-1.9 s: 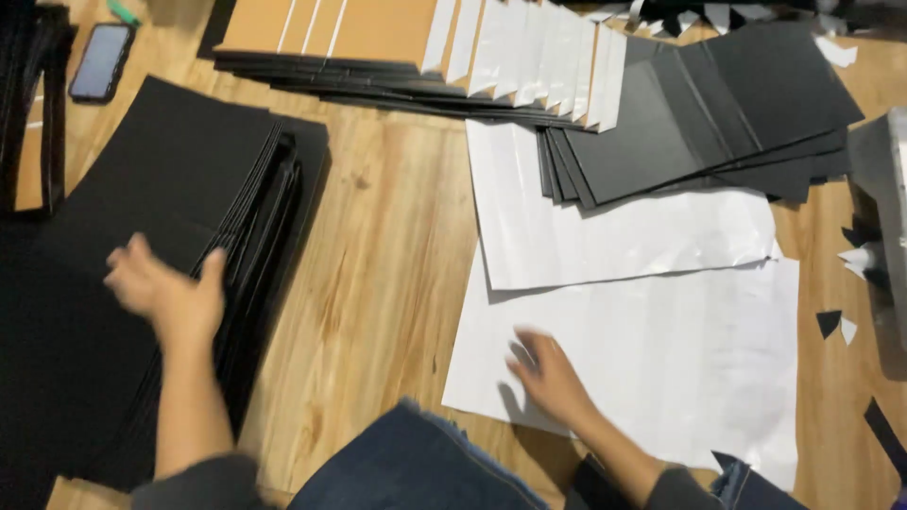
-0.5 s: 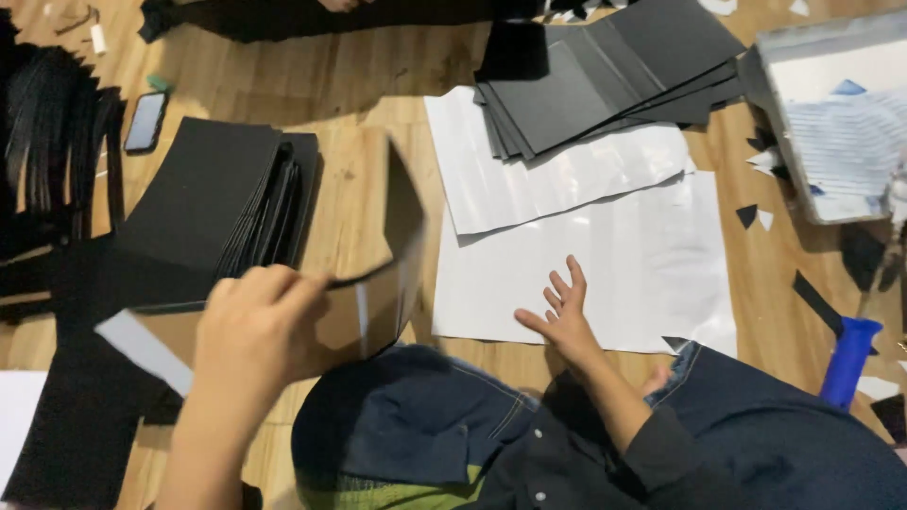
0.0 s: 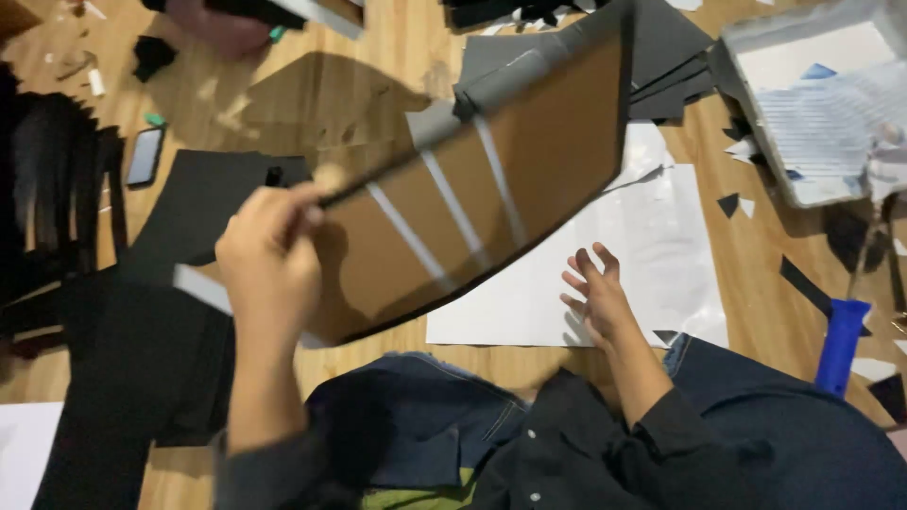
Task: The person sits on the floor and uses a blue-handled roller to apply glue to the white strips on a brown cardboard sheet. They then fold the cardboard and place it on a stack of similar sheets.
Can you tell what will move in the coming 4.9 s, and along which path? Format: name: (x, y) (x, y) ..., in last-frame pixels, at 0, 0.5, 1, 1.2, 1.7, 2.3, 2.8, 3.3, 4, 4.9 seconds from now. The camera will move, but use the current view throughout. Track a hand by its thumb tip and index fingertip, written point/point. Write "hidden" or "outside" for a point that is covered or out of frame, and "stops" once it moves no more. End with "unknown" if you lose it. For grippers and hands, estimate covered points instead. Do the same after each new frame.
brown cardboard cover with black backing: (453, 213) (455, 256) (507, 252) (507, 252) (507, 252) (507, 252) (507, 252) (507, 252) hidden hidden
brown cardboard cover with black backing: (177, 248) (177, 248) (177, 248) (177, 248) (176, 293) (292, 201) (482, 230) (480, 229) (482, 254) (489, 257)
left hand: (314, 223)/(327, 205) (491, 290)/(474, 288) (546, 284)/(519, 271) (360, 182)/(307, 143) (230, 336)/(189, 336) (212, 200)/(211, 207) (505, 287)/(499, 291) (430, 273)/(432, 278) (544, 310)/(516, 262) (524, 297)/(503, 261)
right hand: (577, 252)/(594, 248) (571, 275)/(576, 268) (640, 304)/(674, 293) (620, 287)/(651, 268) (577, 299)/(592, 283) (556, 297)/(562, 285) (602, 271)/(596, 265) (598, 292)/(617, 265) (611, 290)/(626, 275) (625, 284)/(643, 270)

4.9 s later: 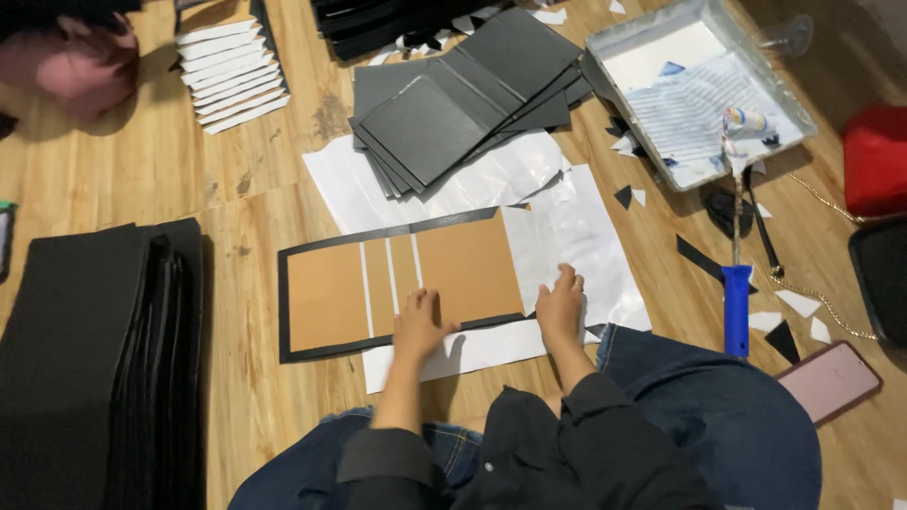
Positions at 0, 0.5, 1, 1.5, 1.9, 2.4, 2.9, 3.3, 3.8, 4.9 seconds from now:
brown cardboard cover with black backing: (64, 371) (64, 371) (63, 406) (307, 199) (366, 278) (376, 288) (384, 281) (388, 276) (388, 276) hidden
brown cardboard cover with black backing: hidden hidden hidden (44, 408) (44, 408) (44, 408) (44, 408) (44, 408) (71, 360) (371, 287)
left hand: (451, 321)/(424, 288) (129, 375)/(72, 378) (129, 399)/(95, 381) (217, 240)/(200, 249) (369, 332)/(373, 328) (377, 333)/(358, 351) (347, 380)/(337, 365) (85, 372)/(23, 389) (120, 395)/(96, 376) (403, 331)/(388, 346)
right hand: (542, 288)/(556, 271) (492, 309)/(490, 292) (494, 309)/(492, 290) (483, 289)/(481, 289) (480, 306)/(492, 301) (503, 303)/(511, 307) (510, 299)/(524, 300) (489, 304)/(483, 280) (486, 303)/(481, 285) (477, 293)/(487, 278)

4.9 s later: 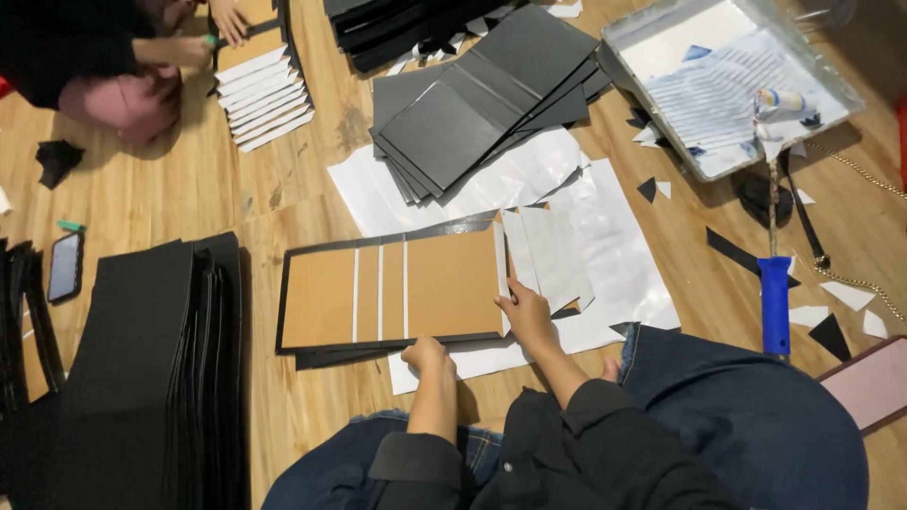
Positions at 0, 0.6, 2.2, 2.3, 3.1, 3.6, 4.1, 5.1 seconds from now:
brown cardboard cover with black backing: (120, 382) (120, 382) (120, 382) (120, 382) (90, 308) (408, 278) (389, 263) (370, 288)
left hand: (425, 334)/(411, 348) (516, 303)/(495, 305) (306, 291)/(282, 274) (242, 303)/(217, 292) (29, 370)/(54, 381) (394, 324)/(383, 332) (353, 298)/(358, 312) (487, 321)/(481, 286)
right hand: (498, 296)/(508, 280) (488, 318)/(482, 281) (483, 342)/(491, 297) (482, 341)/(489, 295) (474, 330)/(482, 297) (476, 303)/(499, 277) (493, 313)/(502, 288) (496, 318)/(490, 298)

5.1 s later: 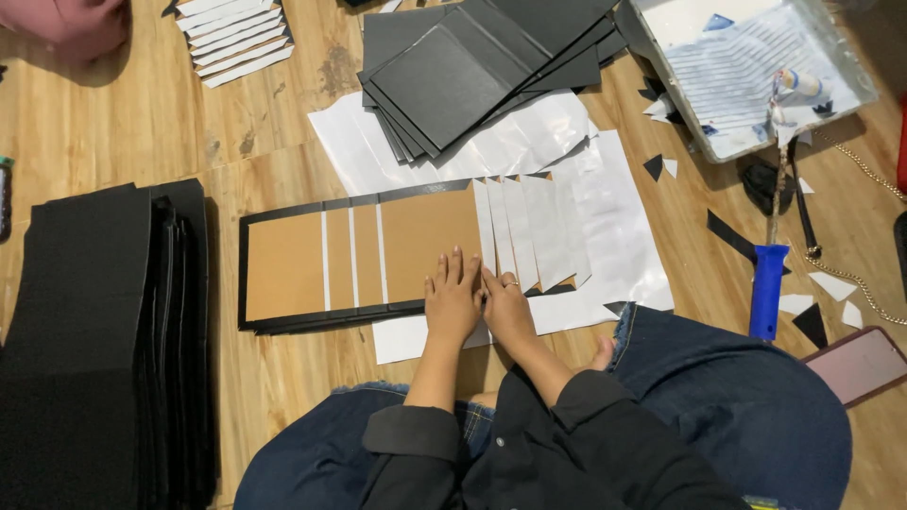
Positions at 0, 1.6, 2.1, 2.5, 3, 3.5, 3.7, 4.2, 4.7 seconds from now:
brown cardboard cover with black backing: (368, 256) (277, 307) (277, 307) (277, 307) (277, 307) (277, 307) (277, 307) hidden hidden
brown cardboard cover with black backing: (74, 361) (68, 362) (285, 286) (421, 238) (387, 211) (343, 282) (344, 281) (349, 256) (350, 255)
left hand: (481, 295)/(476, 258) (133, 382)/(87, 385) unknown
right hand: (490, 292)/(484, 271) (504, 296)/(492, 263) (494, 296)/(488, 265) (519, 259)/(496, 269) (483, 275)/(485, 255) (482, 293)/(478, 266) stops

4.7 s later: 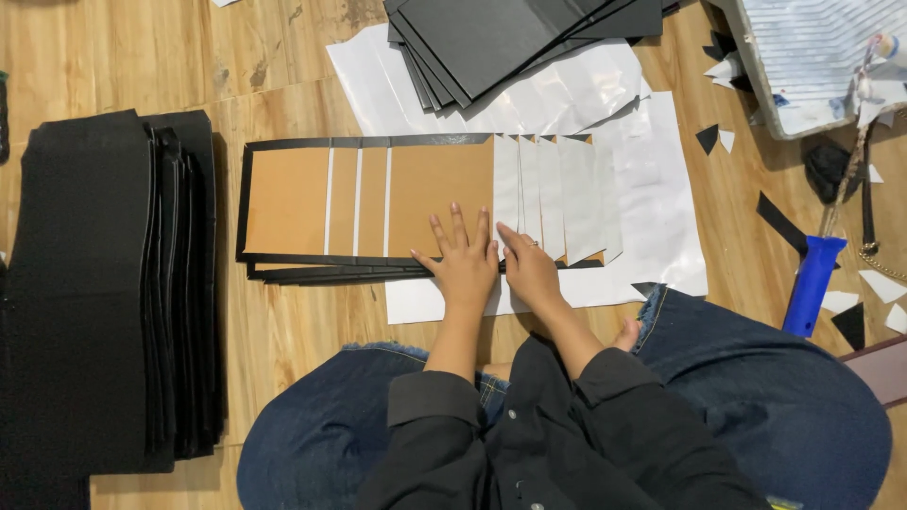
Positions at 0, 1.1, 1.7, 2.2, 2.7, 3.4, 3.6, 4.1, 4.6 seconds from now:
brown cardboard cover with black backing: (82, 290) (82, 290) (82, 290) (83, 296) (168, 105) (355, 190) (365, 195) (238, 98) (332, 198)
left hand: (494, 247)/(485, 212) (490, 246)/(474, 211) (208, 204)/(177, 178) (141, 308)/(129, 296) outside (354, 256)/(340, 261) (324, 235)/(321, 245) (87, 143)/(47, 93) (259, 115)/(247, 57)
right hand: (507, 252)/(501, 226) (511, 253)/(502, 234) (496, 260)/(495, 228) (495, 264)/(494, 228) (491, 268)/(493, 229) (483, 256)/(471, 224) (490, 247)/(497, 225) (519, 214)/(497, 207) (464, 248)/(467, 242)

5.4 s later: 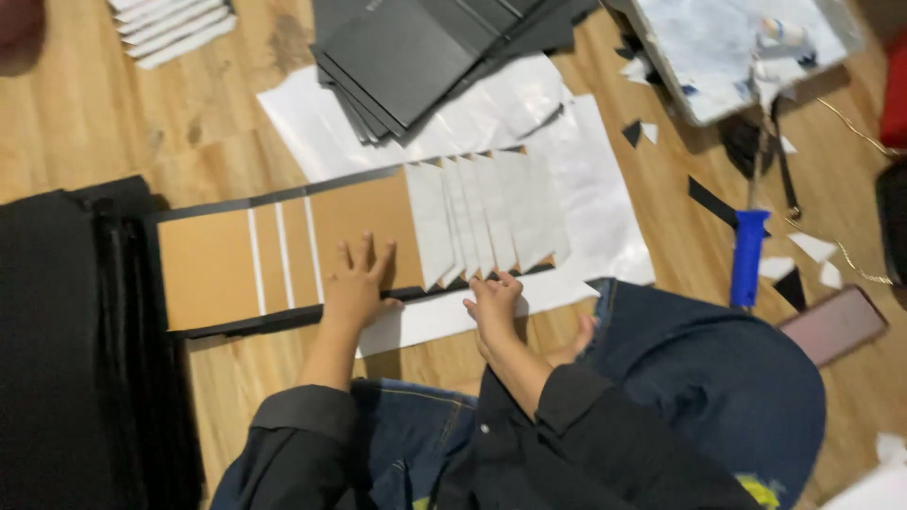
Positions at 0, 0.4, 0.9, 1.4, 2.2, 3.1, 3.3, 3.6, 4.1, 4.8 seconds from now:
brown cardboard cover with black backing: (300, 252) (294, 265) (297, 271) (311, 263) (261, 292) stops
brown cardboard cover with black backing: (50, 354) (50, 354) (50, 354) (50, 354) (50, 354) (13, 349) outside (113, 219) (236, 395) (287, 288)
left hand: (397, 307)/(390, 243) (398, 308)/(393, 243) (409, 306)/(402, 239) (426, 308)/(420, 242) (397, 295)/(379, 238) (69, 392)/(43, 390) outside outside (58, 423)/(142, 338) (424, 277)/(409, 238)
right hand: (472, 281)/(500, 277) (508, 272)/(514, 279) (522, 262)/(528, 269) (551, 262)/(553, 270) (549, 271)/(565, 275) (432, 315)/(427, 275) (435, 315)/(428, 277) (435, 316)/(433, 275) (423, 300)/(426, 248) (432, 271)/(440, 262)

